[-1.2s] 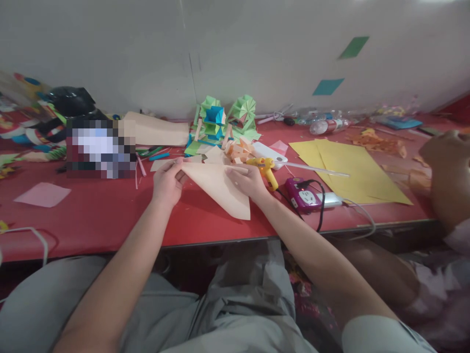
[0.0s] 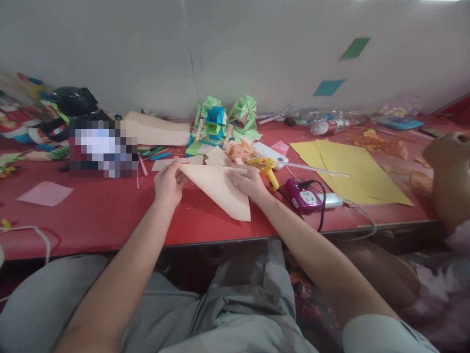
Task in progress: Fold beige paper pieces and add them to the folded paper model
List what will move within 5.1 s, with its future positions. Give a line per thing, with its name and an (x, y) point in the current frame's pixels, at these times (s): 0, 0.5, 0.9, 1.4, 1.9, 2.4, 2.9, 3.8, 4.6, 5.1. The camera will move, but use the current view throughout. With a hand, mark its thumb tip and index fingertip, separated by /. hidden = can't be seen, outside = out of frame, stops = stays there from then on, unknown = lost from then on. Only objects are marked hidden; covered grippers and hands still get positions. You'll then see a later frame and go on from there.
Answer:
beige paper sheet: (223, 188) (224, 188) (223, 187) (221, 185) (220, 183) (219, 184) (219, 181) (224, 172) (219, 163) (214, 182)
left hand: (181, 155)/(179, 164) (194, 164)/(187, 161) (194, 163)/(187, 162) (186, 156)/(188, 162) (195, 161)/(196, 169) (184, 157)/(184, 163) (203, 164)/(202, 173) (221, 178)/(216, 186) (208, 171)/(206, 176) (203, 174)/(200, 177)
right hand: (226, 172)/(234, 181) (227, 171)/(231, 178) (227, 171)/(228, 175) (228, 169)/(230, 177) (229, 168)/(230, 175) (227, 169)/(229, 177) (231, 165)/(231, 171) (241, 159)/(238, 166) (236, 162)/(234, 163) (224, 176)/(227, 168)

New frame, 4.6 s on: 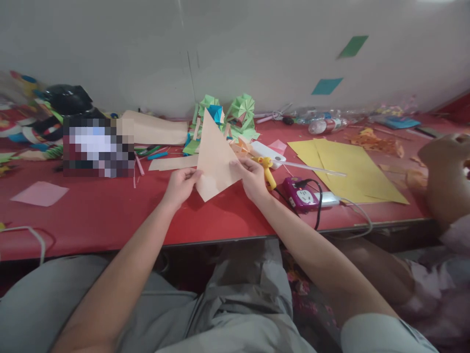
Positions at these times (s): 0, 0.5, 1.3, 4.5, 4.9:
beige paper sheet: (215, 162) (211, 181) (198, 199) (204, 169) (206, 171)
left hand: (204, 170)/(203, 175) (199, 173)/(196, 176) (195, 175)/(199, 178) (199, 168)/(193, 156) (197, 169)/(194, 163)
right hand: (232, 161)/(231, 162) (220, 176)/(224, 167) (213, 177)/(212, 180) (216, 170)/(218, 163) (218, 171)/(217, 170)

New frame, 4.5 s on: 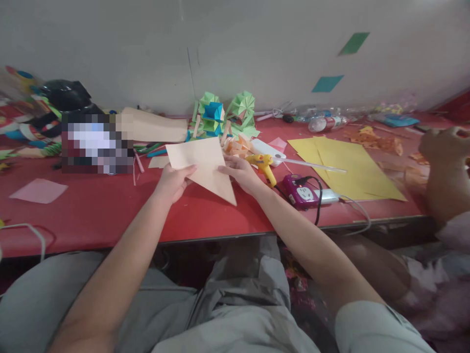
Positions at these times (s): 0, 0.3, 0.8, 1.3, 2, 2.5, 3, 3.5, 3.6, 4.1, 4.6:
beige paper sheet: (204, 166) (207, 168) (216, 179) (215, 189) (209, 179) (207, 181) (207, 179) (209, 178) stops
left hand: (200, 165)/(193, 153) (197, 166)/(195, 160) (187, 176)/(193, 171) (211, 177)/(208, 172) (207, 165)/(205, 161) (205, 162)/(205, 164) (204, 163)/(203, 163) (199, 161)/(200, 163) (199, 161)/(200, 163) (199, 160)/(200, 166) (202, 164)/(201, 164)
right hand: (216, 167)/(218, 161) (218, 167)/(218, 167) (223, 160)/(219, 157) (217, 167)/(211, 167) (213, 169)/(215, 168) (214, 167)/(212, 164) (212, 168)/(212, 171) (215, 165)/(214, 166) (215, 164)/(214, 165) (216, 164)/(215, 163) (217, 164)/(215, 168)

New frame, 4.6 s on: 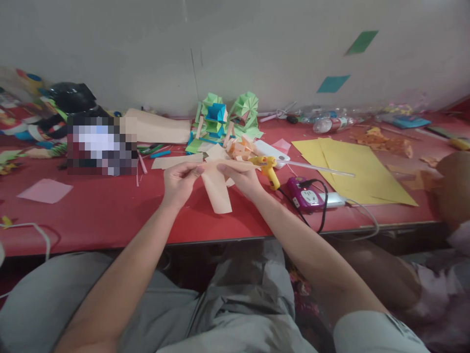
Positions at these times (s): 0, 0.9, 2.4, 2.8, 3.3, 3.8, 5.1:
beige paper sheet: (214, 182) (219, 174) (214, 162) (217, 193) (230, 208) (196, 192) (215, 174)
left hand: (205, 166)/(204, 166) (213, 170)/(212, 177) (191, 169)/(189, 177) (194, 178)/(194, 185) (212, 185)/(215, 190) (178, 170)/(181, 175) (175, 174)/(173, 176)
right hand: (220, 166)/(218, 170) (224, 161)/(224, 162) (237, 150)/(233, 145) (219, 176)/(217, 172) (219, 187)/(222, 193) (224, 182)/(226, 186) (228, 167)/(227, 174)

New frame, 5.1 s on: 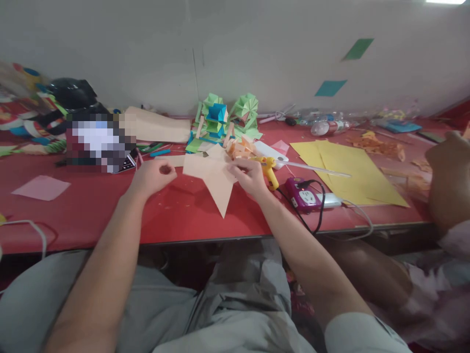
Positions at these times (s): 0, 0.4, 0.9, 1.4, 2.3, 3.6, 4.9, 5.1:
beige paper sheet: (215, 174) (208, 167) (209, 193) (209, 197) (210, 201) (208, 202) (206, 199) (204, 196)
left hand: (175, 172)/(174, 174) (202, 172)/(197, 146) (204, 190)/(217, 171) (203, 189)/(209, 169) (206, 187)/(212, 177) (209, 185)/(210, 177) (206, 184)/(207, 176) (203, 180)/(205, 171)
right hand: (228, 166)/(227, 173) (224, 163)/(225, 160) (218, 166)/(219, 163) (221, 175)/(221, 172) (221, 173)/(222, 169) (224, 179)/(222, 177) (220, 180)/(222, 176) (218, 179)/(222, 171)

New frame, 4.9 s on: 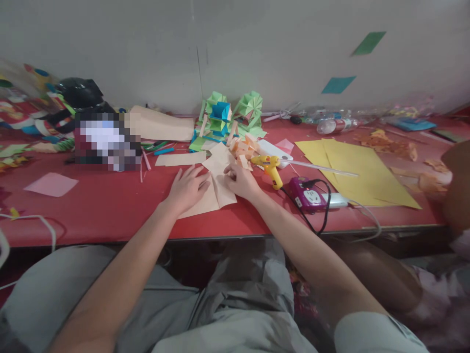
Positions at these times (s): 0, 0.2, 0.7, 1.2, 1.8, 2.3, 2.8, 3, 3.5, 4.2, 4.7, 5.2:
beige paper sheet: (209, 197) (207, 194) (208, 193) (209, 192) (209, 188) (207, 186) (206, 185) (205, 187) (202, 181) (211, 185) (204, 178) (211, 179)
beige paper strip: hidden hidden hidden hidden (222, 174) (222, 172) (224, 170) (223, 168) (221, 161) (221, 161) (221, 161) hidden
left hand: (209, 182)/(210, 174) (206, 179)/(208, 170) (208, 182)/(211, 178) (207, 181)/(211, 178) (207, 182)/(209, 172) (207, 183)/(208, 174) (210, 185)/(208, 172) (205, 179)/(206, 171) (206, 185)/(205, 180) (214, 178)/(219, 168) (206, 165)/(209, 156) (200, 155)/(207, 160)
right hand: (224, 178)/(225, 175) (221, 177)/(225, 170) (225, 178)/(225, 175) (222, 179)/(227, 175) (227, 182)/(230, 179) (229, 184)/(230, 180) (232, 172)/(229, 166) (233, 171)/(231, 156) (221, 179)/(218, 179) (218, 171)/(218, 177) (219, 167)/(214, 178) (219, 172)/(222, 172)

